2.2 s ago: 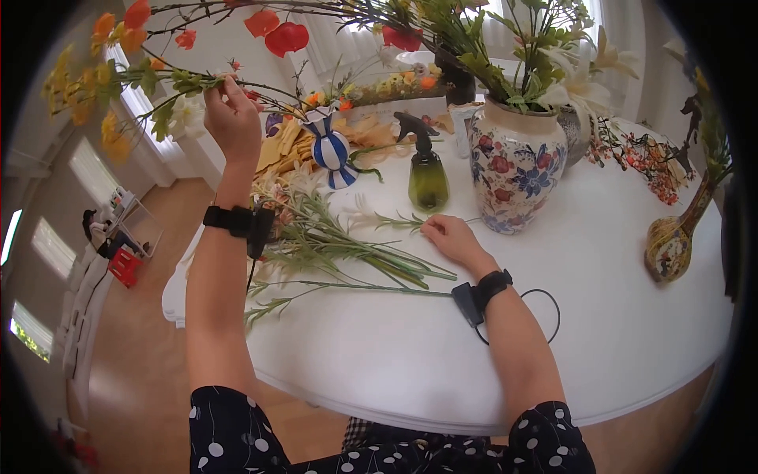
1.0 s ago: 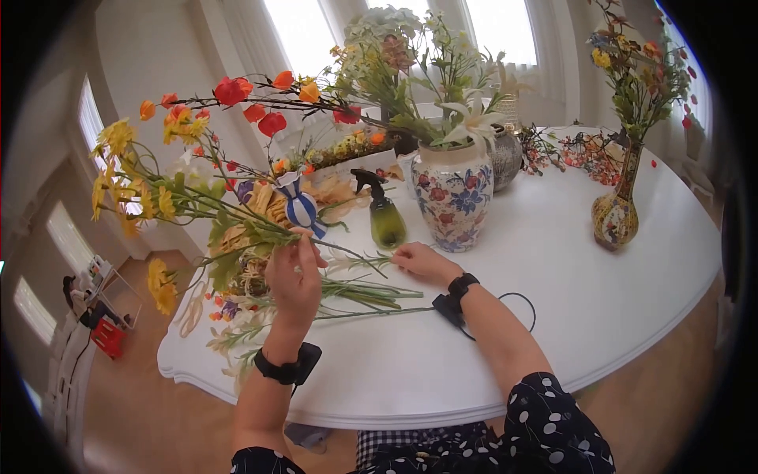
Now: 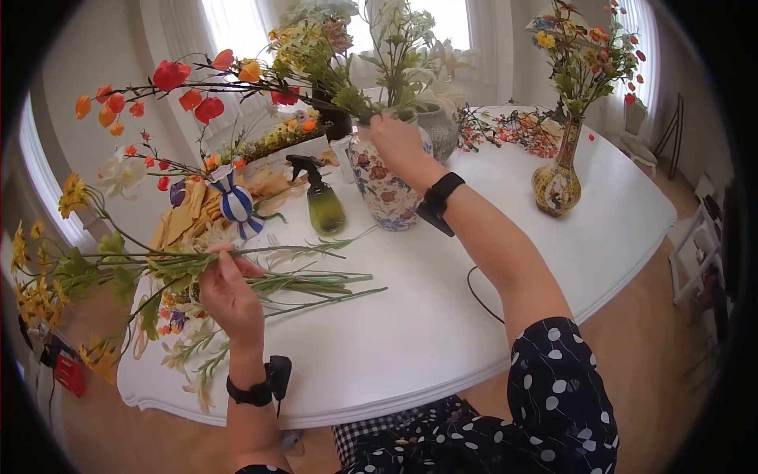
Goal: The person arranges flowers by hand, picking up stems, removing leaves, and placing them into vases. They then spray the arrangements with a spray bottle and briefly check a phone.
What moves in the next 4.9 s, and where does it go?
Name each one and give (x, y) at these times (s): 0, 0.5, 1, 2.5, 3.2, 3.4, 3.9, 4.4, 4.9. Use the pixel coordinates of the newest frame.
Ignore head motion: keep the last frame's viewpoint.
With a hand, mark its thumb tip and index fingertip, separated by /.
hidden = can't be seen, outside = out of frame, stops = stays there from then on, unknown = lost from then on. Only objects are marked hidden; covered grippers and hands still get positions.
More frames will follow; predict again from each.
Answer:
yellow daisy stem: (136, 263) (135, 248) (135, 196) (346, 76) (342, 81) (342, 81) (335, 75) (356, 75) (352, 80)
large floral ceramic vase with flowers: (390, 180) (413, 178) (427, 180) stops
left hand: (224, 257)/(233, 246) (228, 244)/(234, 232) (217, 181)/(230, 173) (390, 113)/(388, 118) (379, 165)/(369, 159) (346, 199)/(344, 194) (378, 112)/(387, 107) (393, 108)/(403, 107) (373, 151)/(382, 147)
right hand: (384, 150)/(380, 131) (425, 133)/(423, 120) (456, 131)/(451, 120) (477, 165)/(474, 160) (481, 166)/(480, 161) (463, 159)/(460, 153) (366, 105)/(381, 77) (376, 106)/(393, 75) (366, 152)/(362, 135)

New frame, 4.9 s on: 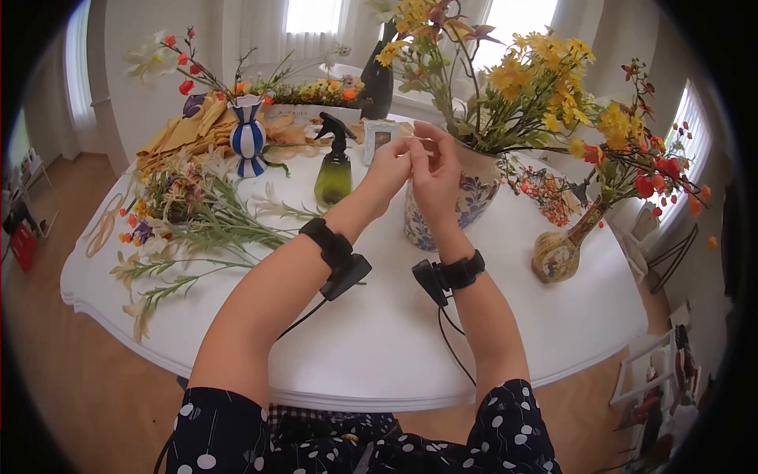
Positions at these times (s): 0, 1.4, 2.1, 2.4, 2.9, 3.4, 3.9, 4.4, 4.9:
branched cream lily stem: (207, 267) (207, 267) (210, 204) (195, 206) (198, 223) (189, 217) (171, 212) (142, 63) outside
left hand: (419, 147)/(428, 148) (297, 247)/(304, 264) (268, 224)/(270, 226) (248, 215)/(252, 193) (267, 223)/(276, 207) (268, 221)/(282, 218) (255, 215)/(266, 216) (186, 101)/(190, 113) outside/(242, 10)
right hand: (414, 145)/(417, 127) (297, 274)/(293, 273) (301, 229)/(300, 221) (301, 232)/(299, 226) (303, 234)/(299, 231) (301, 239)/(298, 242) (315, 218)/(310, 223) (352, 207)/(348, 211) (344, 216)/(344, 218)

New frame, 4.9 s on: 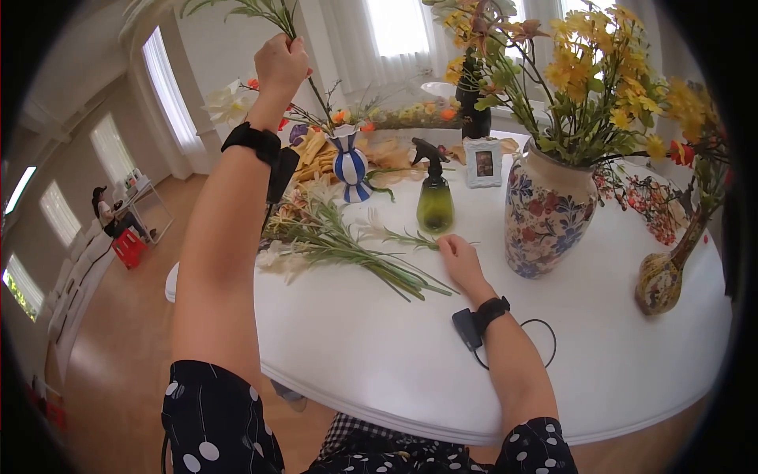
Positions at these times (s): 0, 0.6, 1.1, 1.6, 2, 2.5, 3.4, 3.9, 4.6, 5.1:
branched cream lily stem: (275, 18) (315, 38) (346, 86) (364, 88) (355, 104) stops
pale yellow spiky flower stem: hidden hidden hidden hidden hidden (326, 226) (330, 235) (336, 193) (332, 173) (290, 213)
left hand: (304, 38)/(302, 54) (332, 67)/(326, 72) (349, 119)/(339, 122) (339, 121)/(330, 118) (362, 149)/(354, 150) (338, 230)/(339, 233) (378, 258)/(386, 264) (354, 241)/(356, 229) (344, 238)/(345, 226) (331, 232)/(337, 220)

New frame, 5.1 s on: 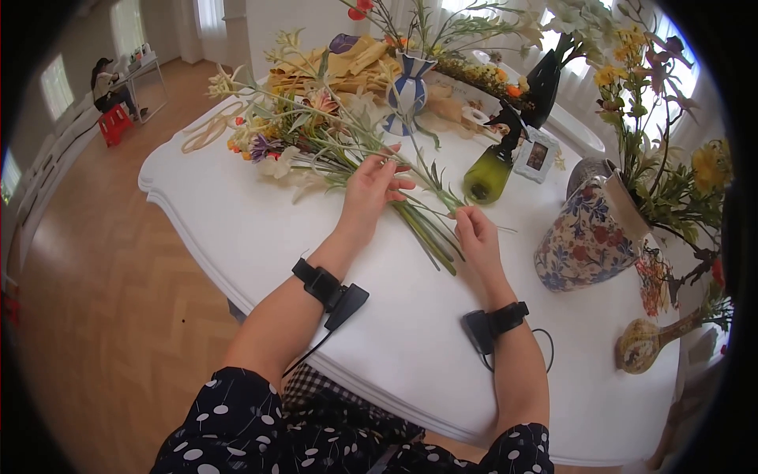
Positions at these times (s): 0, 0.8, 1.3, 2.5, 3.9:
pale yellow spiky flower stem: (338, 118) (308, 123) (293, 129) outside outside
left hand: (393, 161)/(398, 148) (394, 165)/(398, 158) (394, 152)/(399, 150) outside (431, 7)/(427, 4)
right hand: (458, 214)/(450, 220) (457, 216)/(451, 223) (485, 210)/(472, 215) (491, 215)/(487, 217) (490, 216)/(487, 216)

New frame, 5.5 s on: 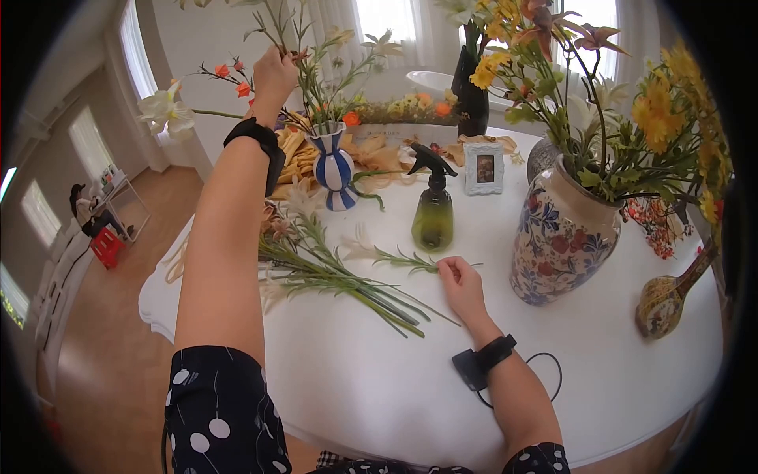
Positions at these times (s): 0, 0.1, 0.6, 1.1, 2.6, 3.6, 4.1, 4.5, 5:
pale yellow spiky flower stem: (270, 26) (268, 25) (267, 35) (322, 67) hidden hidden hidden (321, 77) (321, 77)
left hand: (290, 53)/(287, 54) (285, 50)/(282, 50) (295, 74)/(292, 73) (328, 113)/(324, 114) (362, 285)/(371, 285) (350, 286)/(359, 286) (326, 273)/(332, 260) (312, 270)/(322, 252) (314, 268)/(326, 260)
right hand: (442, 266)/(441, 265) (441, 266)/(440, 265) (441, 265)/(440, 266) (441, 265)/(441, 266) (397, 301)/(399, 287) (395, 299)/(396, 293) (414, 274)/(411, 268) (414, 278)/(413, 272) (413, 286)/(410, 279)

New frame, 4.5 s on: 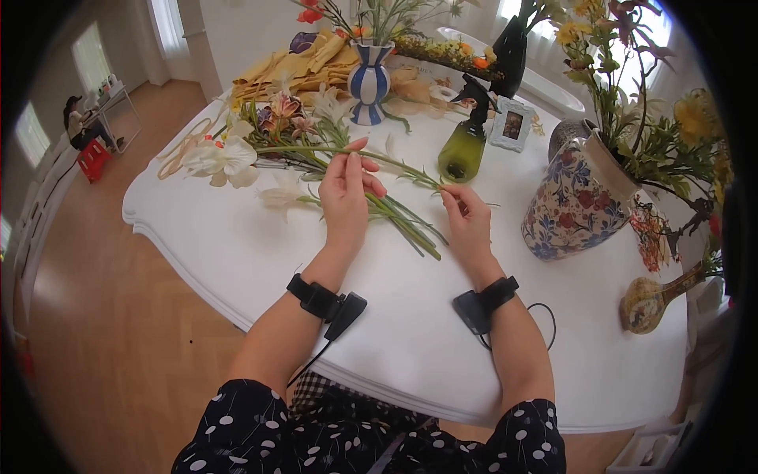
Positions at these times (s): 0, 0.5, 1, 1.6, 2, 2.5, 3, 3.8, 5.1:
white orchid on long curved stem: (310, 149) (313, 148) (307, 147) (282, 138) (180, 91) (180, 65) (223, 26) outside (321, 1)
left hand: (356, 155)/(367, 143) (359, 154)/(370, 151) (335, 146)/(346, 139) (306, 132)/(322, 127) (166, 92)/(182, 83) (172, 63)/(186, 57) (225, 17)/(233, 15) outside (306, 21)/(314, 23)
right hand: (446, 196)/(444, 190) (441, 205)/(438, 198) (458, 200)/(457, 197) (468, 195)/(468, 190) stops

